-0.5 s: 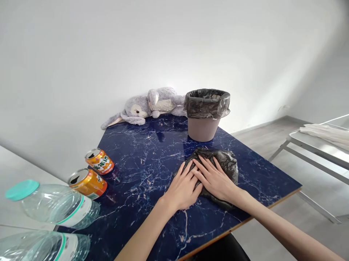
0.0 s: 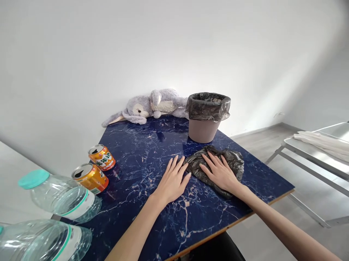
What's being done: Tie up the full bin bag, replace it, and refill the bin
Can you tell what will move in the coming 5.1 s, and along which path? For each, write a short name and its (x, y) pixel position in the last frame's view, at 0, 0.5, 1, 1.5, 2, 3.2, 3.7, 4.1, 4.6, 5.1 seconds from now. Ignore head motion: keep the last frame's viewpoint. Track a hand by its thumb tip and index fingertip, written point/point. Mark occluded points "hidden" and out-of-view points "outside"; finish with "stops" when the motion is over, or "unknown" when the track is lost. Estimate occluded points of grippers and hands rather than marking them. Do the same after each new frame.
flat spare black bin bag: (217, 168) (233, 158) (231, 159) (213, 167) (209, 170) (214, 174) (207, 170) (205, 166) (225, 153) (231, 151)
left hand: (191, 176)/(191, 163) (189, 174)/(184, 159) (189, 174)/(186, 160) (190, 176)/(193, 173) (195, 175)/(196, 177) (198, 182)/(200, 166) (193, 179)/(195, 165) (185, 170)/(182, 156) (185, 169)/(179, 158) (179, 162)/(178, 158)
right hand: (202, 168)/(201, 155) (219, 155)/(221, 147) (217, 158)/(217, 148) (196, 173)/(193, 159) (212, 189)/(204, 175) (197, 186)/(191, 165) (196, 183)/(192, 166) (199, 175)/(196, 161) (219, 159)/(215, 148) (221, 169)/(215, 154)

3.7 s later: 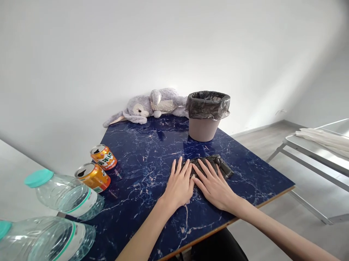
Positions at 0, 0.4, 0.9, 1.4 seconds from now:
flat spare black bin bag: (207, 168) (205, 164) (225, 151) (231, 149)
left hand: (194, 177)/(195, 163) (186, 168)/(182, 155) (185, 167)/(180, 156) (179, 161)/(178, 157)
right hand: (197, 181)/(192, 165) (199, 173)/(196, 159) (219, 157)/(216, 147) (221, 167)/(215, 152)

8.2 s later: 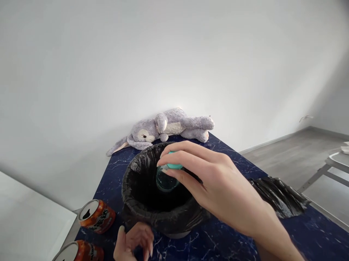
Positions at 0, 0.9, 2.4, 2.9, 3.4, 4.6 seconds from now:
clear bottle with teal cap: (169, 174) (171, 181) (168, 202) stops
clear bottle with teal cap: hidden outside outside (101, 238) (181, 157) (157, 187)
left hand: (130, 217)/(146, 242) (135, 226)/(134, 251) (137, 226)/(136, 246) unknown
right hand: (172, 169)/(159, 168) (164, 185)/(151, 181) unknown

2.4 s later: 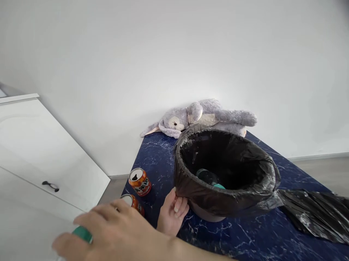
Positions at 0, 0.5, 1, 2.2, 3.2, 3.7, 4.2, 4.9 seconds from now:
clear bottle with teal cap: (83, 239) (165, 185) (241, 135) (206, 161) (204, 162) (199, 164) (201, 162) (201, 162)
orange soda can: (133, 205) (133, 205) (133, 205) (133, 205) (133, 205) (133, 205) (127, 209) (122, 212)

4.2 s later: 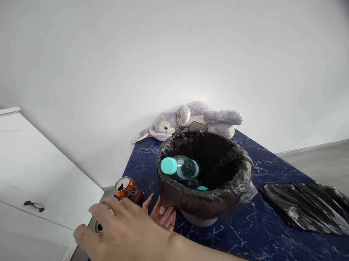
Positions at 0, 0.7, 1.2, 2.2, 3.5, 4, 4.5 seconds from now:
orange soda can: (105, 226) (106, 229) (187, 132) (212, 181) (212, 181) (212, 181) hidden
orange soda can: (128, 190) (128, 190) (128, 190) (128, 190) (125, 191) (115, 195) (194, 101)
right hand: (95, 241)/(88, 235) (99, 258)/(94, 240) (218, 141)/(230, 79) (216, 129)/(206, 124) (123, 209)/(127, 213) (120, 225)/(119, 229) (209, 152)/(179, 140)

